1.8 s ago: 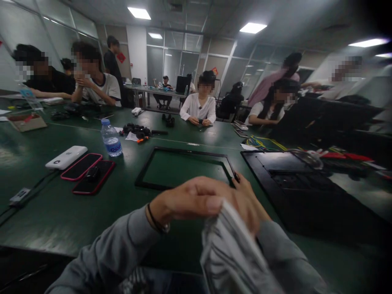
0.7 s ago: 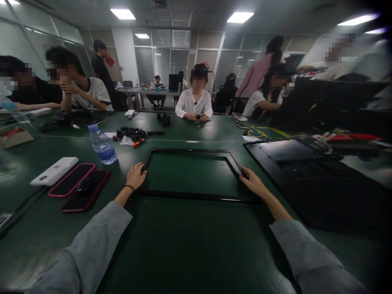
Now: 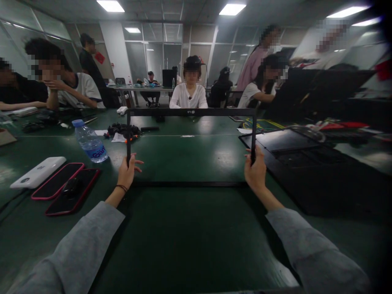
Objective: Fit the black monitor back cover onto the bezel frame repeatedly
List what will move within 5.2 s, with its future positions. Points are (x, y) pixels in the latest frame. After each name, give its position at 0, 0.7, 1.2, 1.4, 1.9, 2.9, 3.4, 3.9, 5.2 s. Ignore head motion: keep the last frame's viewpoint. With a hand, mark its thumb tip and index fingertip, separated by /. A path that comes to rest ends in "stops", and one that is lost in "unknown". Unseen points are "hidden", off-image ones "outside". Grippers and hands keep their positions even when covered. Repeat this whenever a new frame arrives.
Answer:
black monitor bezel frame: (191, 149) (186, 159) (189, 161) (189, 162) (189, 165) (190, 163) (197, 147) (195, 133) (192, 158)
black monitor back cover: (309, 169) (309, 169) (309, 169) (309, 169) (309, 169) (309, 169) (270, 168) (226, 166) (191, 160)
left hand: (134, 155)/(135, 155) (141, 164)/(139, 162) (140, 164)/(140, 162) (140, 165)/(141, 164) (141, 167)/(141, 163) (160, 181)/(154, 178) (156, 174)/(151, 173) (151, 170)/(146, 167) (155, 178)/(150, 180)
right hand: (248, 157)/(253, 145) (237, 164)/(236, 156) (227, 256)/(200, 223) (223, 220)/(205, 199) (240, 174)/(242, 167) unknown

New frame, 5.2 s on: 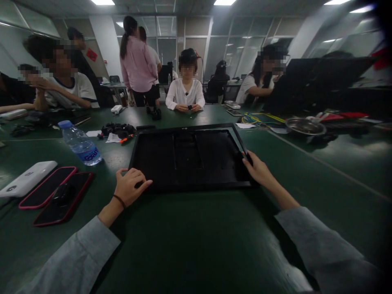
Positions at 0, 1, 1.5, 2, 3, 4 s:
left hand: (151, 180)/(146, 182) (135, 168)/(132, 164) (134, 169)/(130, 164) (134, 169)/(130, 165) (147, 173)/(146, 161) (143, 172)/(145, 164)
right hand: (243, 159)/(241, 151) (243, 161)/(242, 152) (242, 161)/(242, 152) (241, 161)/(242, 152) (227, 163)/(229, 147) (224, 166)/(220, 156)

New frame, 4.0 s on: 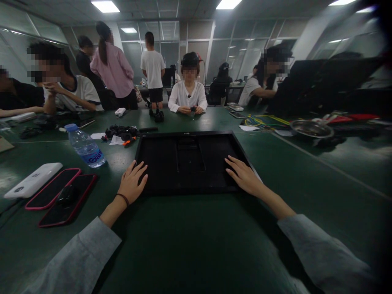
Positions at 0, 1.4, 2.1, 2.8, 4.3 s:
black monitor bezel frame: (189, 161) (189, 161) (189, 161) (187, 162) (231, 151)
black monitor back cover: (189, 162) (189, 162) (189, 162) (188, 162) (231, 152)
left hand: (146, 175)/(147, 166) (146, 175)/(147, 166) (136, 169)/(134, 162) (133, 168)/(131, 163) (133, 169)/(133, 164)

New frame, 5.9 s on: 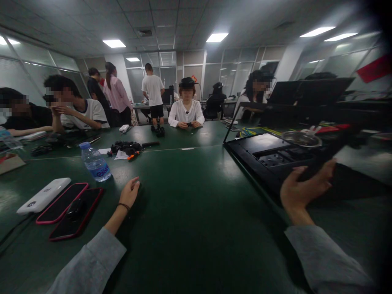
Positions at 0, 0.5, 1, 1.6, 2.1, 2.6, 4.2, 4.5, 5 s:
black monitor bezel frame: (288, 139) (231, 154) (188, 166) (187, 176) (188, 179) (188, 179) (190, 154) (187, 149) (184, 141)
left hand: (138, 182)/(139, 178) (130, 176)/(122, 172) (140, 178)/(136, 175) (140, 186)/(139, 186) (140, 187)/(139, 182) (149, 188)/(150, 182) (153, 187)/(149, 186) (152, 185)/(148, 184) (149, 183)/(145, 181)

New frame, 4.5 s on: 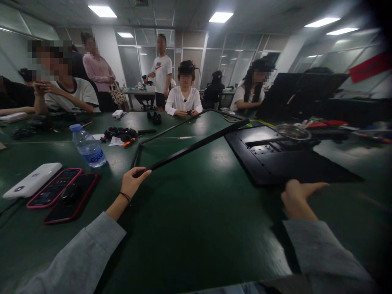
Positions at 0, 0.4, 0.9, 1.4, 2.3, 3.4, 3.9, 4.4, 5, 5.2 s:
black monitor bezel frame: (187, 136) (184, 127) (197, 138) (190, 152) (184, 155) stops
left hand: (151, 171)/(146, 170) (148, 169)/(143, 168) (149, 171)/(144, 169) (151, 175)/(146, 172) (135, 167)/(129, 159) (135, 172)/(131, 167) stops

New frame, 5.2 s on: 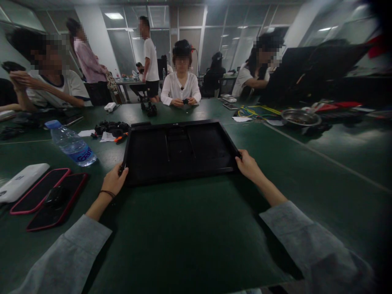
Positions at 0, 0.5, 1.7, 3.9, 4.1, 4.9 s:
black monitor bezel frame: (179, 150) (180, 150) (180, 150) hidden (296, 135) hidden
black monitor back cover: (179, 151) (180, 151) (180, 151) hidden (290, 145) (290, 145)

